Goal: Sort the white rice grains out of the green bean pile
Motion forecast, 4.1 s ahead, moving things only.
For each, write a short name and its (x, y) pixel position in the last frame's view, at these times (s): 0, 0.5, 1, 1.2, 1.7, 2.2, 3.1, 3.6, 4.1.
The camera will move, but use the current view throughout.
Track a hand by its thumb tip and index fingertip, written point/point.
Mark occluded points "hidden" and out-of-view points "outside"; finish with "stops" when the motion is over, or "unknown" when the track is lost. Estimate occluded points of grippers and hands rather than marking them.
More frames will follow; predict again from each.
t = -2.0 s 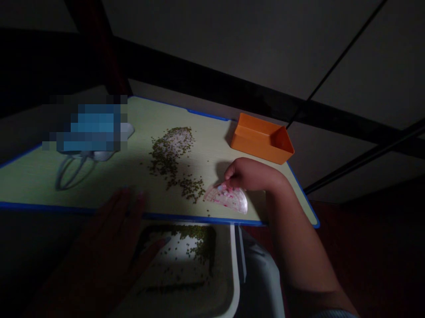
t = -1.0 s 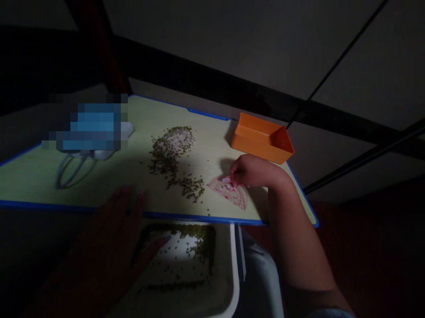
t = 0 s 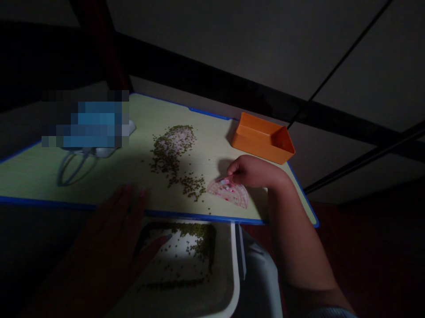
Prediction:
pink translucent protractor: (228, 193) (226, 192) (226, 195) (226, 195) (224, 196) (219, 205) (217, 205) (224, 203) (219, 192)
right hand: (230, 182)/(232, 187) (229, 181)/(230, 187) (227, 184)/(229, 190) (228, 185)/(230, 190) (224, 185)/(228, 191) (213, 195)/(223, 197) (210, 192)/(225, 197) (222, 193)/(228, 196) (217, 179)/(225, 184)

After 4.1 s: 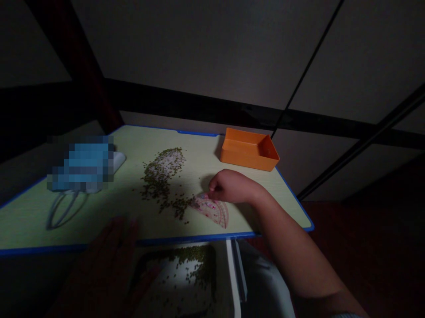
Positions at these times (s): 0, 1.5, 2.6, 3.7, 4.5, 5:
pink translucent protractor: (211, 209) (222, 204) (217, 203) (224, 192) (227, 199) (228, 189)
right hand: (208, 197)/(217, 201) (225, 192)/(225, 198) (223, 191)/(221, 197) (223, 180)/(230, 186) (229, 188)/(229, 194) (228, 179)/(234, 182)

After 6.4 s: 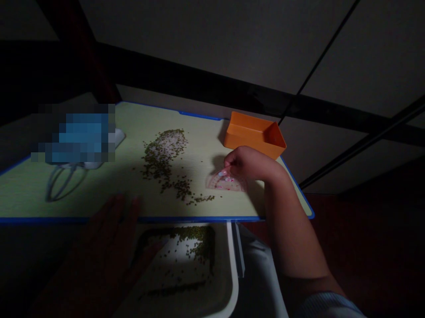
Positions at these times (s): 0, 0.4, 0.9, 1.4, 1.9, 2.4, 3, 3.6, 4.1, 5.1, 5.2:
pink translucent protractor: (225, 182) (235, 193) (236, 201) (236, 190) (233, 197) (234, 201) (230, 200) (226, 203) (221, 199) (219, 193) (218, 191)
right hand: (229, 171)/(229, 177) (232, 184)/(233, 184) (230, 194)/(234, 196) (234, 180)/(236, 185) (229, 190)/(231, 192) (229, 195)/(233, 196) (226, 191)/(229, 193) (222, 196)/(227, 197) (216, 190)/(226, 194) (218, 181)/(223, 187) (217, 180)/(221, 186)

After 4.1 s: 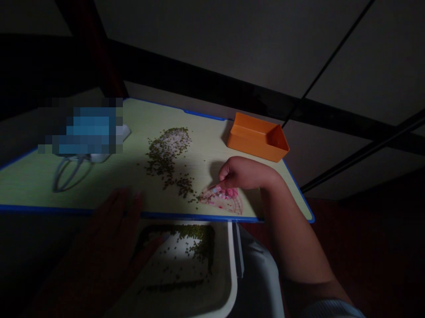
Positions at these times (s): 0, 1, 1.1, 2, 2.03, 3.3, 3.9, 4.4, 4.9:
pink translucent protractor: (222, 199) (221, 192) (219, 190) (221, 193) (223, 194) (218, 206) (219, 199) (220, 194) (215, 191)
right hand: (218, 189)/(227, 194) (220, 181)/(224, 187) (219, 180)/(223, 186) (217, 184)/(226, 189) (218, 186)/(227, 191) (211, 194)/(221, 199) (214, 191)/(224, 195) (223, 181)/(223, 190) (216, 181)/(219, 188)

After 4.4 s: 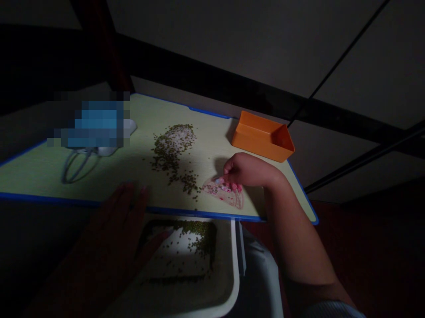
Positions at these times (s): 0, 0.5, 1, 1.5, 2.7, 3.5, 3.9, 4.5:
pink translucent protractor: (224, 192) (219, 189) (223, 194) (220, 197) (216, 202) (218, 198) (225, 187) (223, 194)
right hand: (227, 180)/(227, 188) (221, 179)/(223, 186) (225, 182)/(226, 189) (214, 188)/(224, 193) (211, 191)/(223, 195) (211, 187)/(222, 192) (224, 176)/(229, 182) (222, 185)/(228, 190)

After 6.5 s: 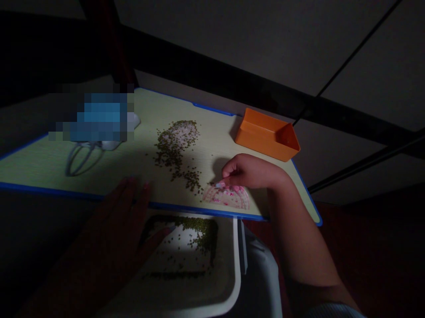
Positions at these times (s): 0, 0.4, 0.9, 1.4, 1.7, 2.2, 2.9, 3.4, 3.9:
pink translucent protractor: (227, 195) (222, 201) (218, 202) (228, 191) (222, 191) (228, 194) (222, 200) (227, 194) (221, 192)
right hand: (221, 186)/(231, 190) (216, 190)/(229, 194) (213, 190)/(225, 194) (230, 179)/(231, 186) (225, 179)/(226, 186) (230, 183)/(232, 189) (216, 188)/(229, 193) (226, 181)/(231, 188) (218, 182)/(225, 188)

